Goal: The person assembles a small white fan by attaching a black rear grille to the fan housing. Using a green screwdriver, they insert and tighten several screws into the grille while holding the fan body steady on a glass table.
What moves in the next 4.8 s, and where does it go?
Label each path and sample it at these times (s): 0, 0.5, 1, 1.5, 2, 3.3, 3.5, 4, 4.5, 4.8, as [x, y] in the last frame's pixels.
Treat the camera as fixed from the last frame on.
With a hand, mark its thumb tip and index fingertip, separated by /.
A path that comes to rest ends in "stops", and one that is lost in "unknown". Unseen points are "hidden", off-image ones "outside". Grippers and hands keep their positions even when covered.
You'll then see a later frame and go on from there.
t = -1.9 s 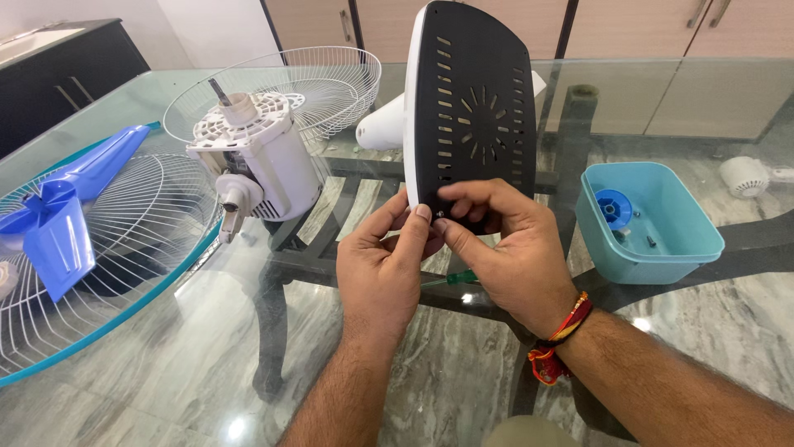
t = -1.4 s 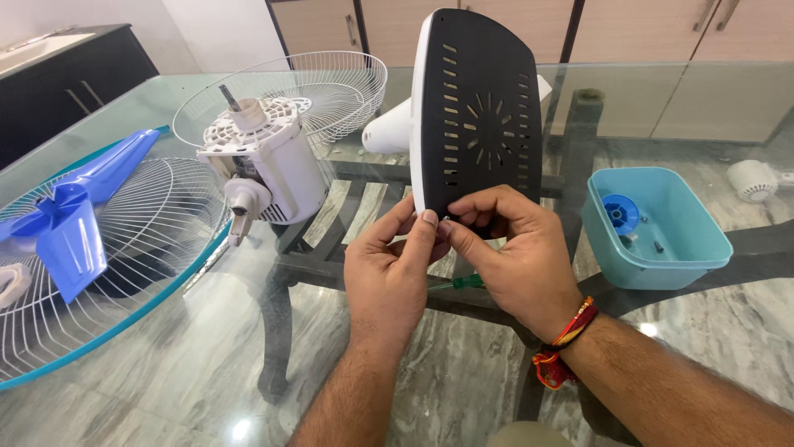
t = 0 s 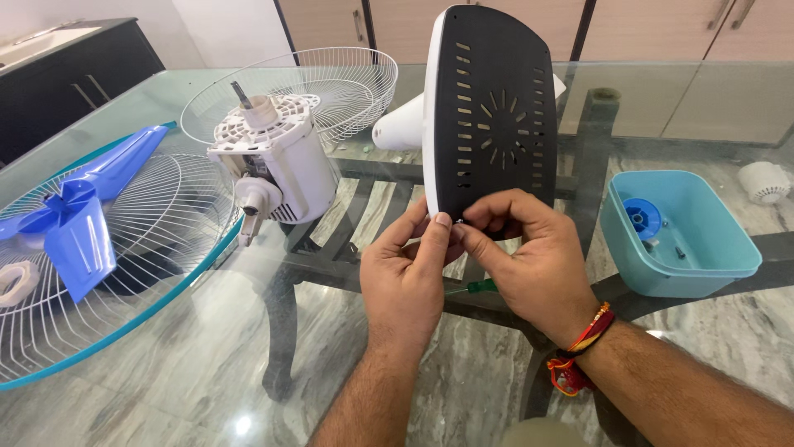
white fan base with black vented plate: [493, 117] [493, 116] [492, 120] [492, 118] [491, 117] [486, 123] [484, 122] [458, 123] [450, 132] [424, 141]
small silver screw: [459, 222] [462, 221] [460, 223] [462, 223] [460, 221] [503, 171] [498, 191] [638, 209] hidden hidden
left hand: [440, 217]/[440, 191] [441, 219]/[441, 192] [443, 218]/[442, 192] [442, 217]/[442, 190] [441, 217]/[441, 190] [430, 218]/[424, 195] [433, 215]/[420, 192] [408, 209]/[404, 186] [371, 205]/[381, 187] [335, 204]/[345, 194]
right hand: [461, 234]/[464, 222] [463, 230]/[468, 212] [461, 235]/[463, 213] [466, 237]/[464, 214] [464, 233]/[459, 219] [522, 160]/[500, 187] [516, 174]/[507, 194] [639, 201]/[652, 203] [618, 178]/[625, 181] [505, 245]/[507, 242]

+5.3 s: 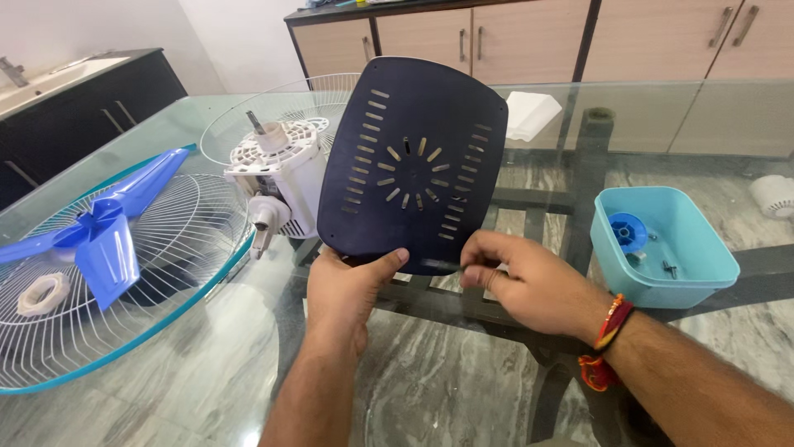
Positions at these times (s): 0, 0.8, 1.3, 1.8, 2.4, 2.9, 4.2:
white fan base with black vented plate: [412, 168] [457, 173] [459, 161] stops
green screwdriver: [449, 266] [472, 254] [452, 255] [452, 258] [448, 260] [440, 252] [426, 247]
left hand: [401, 250]/[373, 233] [394, 227]/[402, 224] [389, 227]/[387, 210] stops
right hand: [466, 274]/[466, 274] [468, 261]/[460, 250] [448, 265]/[446, 253] [443, 261]/[447, 248] [440, 257]/[440, 254] [432, 253]/[435, 243] [430, 253]/[438, 252]

